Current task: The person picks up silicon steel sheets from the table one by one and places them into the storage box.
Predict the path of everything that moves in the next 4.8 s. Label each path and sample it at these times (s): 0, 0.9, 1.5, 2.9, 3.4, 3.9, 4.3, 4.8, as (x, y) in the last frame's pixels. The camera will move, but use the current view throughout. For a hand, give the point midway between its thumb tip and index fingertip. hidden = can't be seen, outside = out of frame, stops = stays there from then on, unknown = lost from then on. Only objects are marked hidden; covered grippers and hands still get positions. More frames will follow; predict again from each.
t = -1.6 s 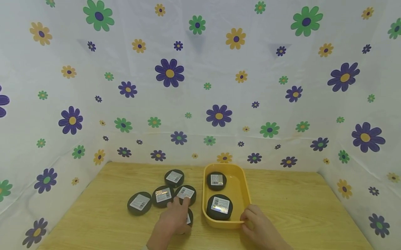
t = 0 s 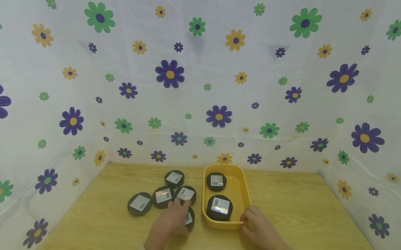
black round sheet with white label: (183, 219) (187, 201) (188, 194) (198, 181) (206, 176) (211, 175) (213, 174) (215, 175)
left hand: (182, 214) (188, 196) (188, 188) (198, 178) (205, 175) (209, 173) (212, 172) (213, 173)

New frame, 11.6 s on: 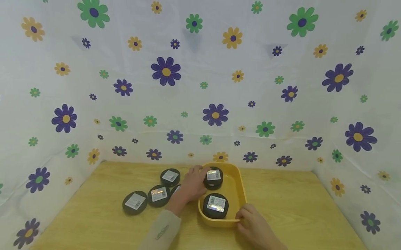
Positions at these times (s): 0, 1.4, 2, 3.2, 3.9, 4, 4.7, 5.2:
left hand: (201, 175) (182, 178) (170, 179) (140, 187) (132, 196) (132, 198) (134, 200) (136, 195)

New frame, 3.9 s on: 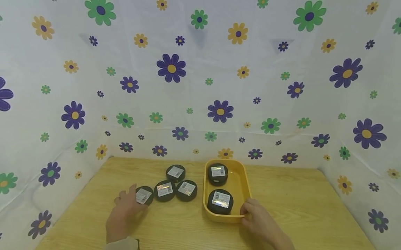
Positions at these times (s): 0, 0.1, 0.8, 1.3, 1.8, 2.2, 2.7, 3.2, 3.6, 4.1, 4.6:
black round sheet with white label: (142, 197) (142, 196) (142, 196) (142, 196) (142, 196) (142, 196) (142, 196) (143, 195) (143, 193) (146, 189) (157, 187)
left hand: (138, 191) (138, 192) (140, 194) (142, 189) (143, 190) (143, 189) (143, 189) (142, 187) (142, 186) (146, 182) (156, 181)

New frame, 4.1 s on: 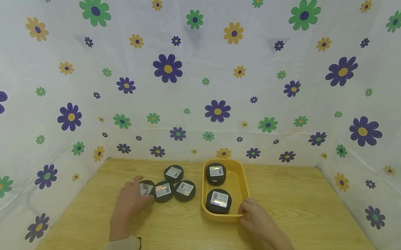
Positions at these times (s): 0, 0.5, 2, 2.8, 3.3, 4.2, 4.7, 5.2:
black round sheet with white label: (144, 190) (155, 188) (174, 184) (186, 180) (196, 173) (212, 164) (215, 166) (215, 167)
left hand: (144, 183) (155, 182) (171, 180) (183, 175) (193, 169) (208, 161) (210, 162) (211, 164)

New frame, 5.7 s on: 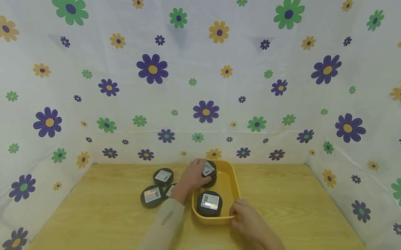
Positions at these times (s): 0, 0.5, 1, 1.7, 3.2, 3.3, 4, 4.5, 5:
left hand: (202, 165) (201, 166) (190, 163) (176, 172) (155, 171) (153, 171) (151, 174) (148, 175) (150, 178)

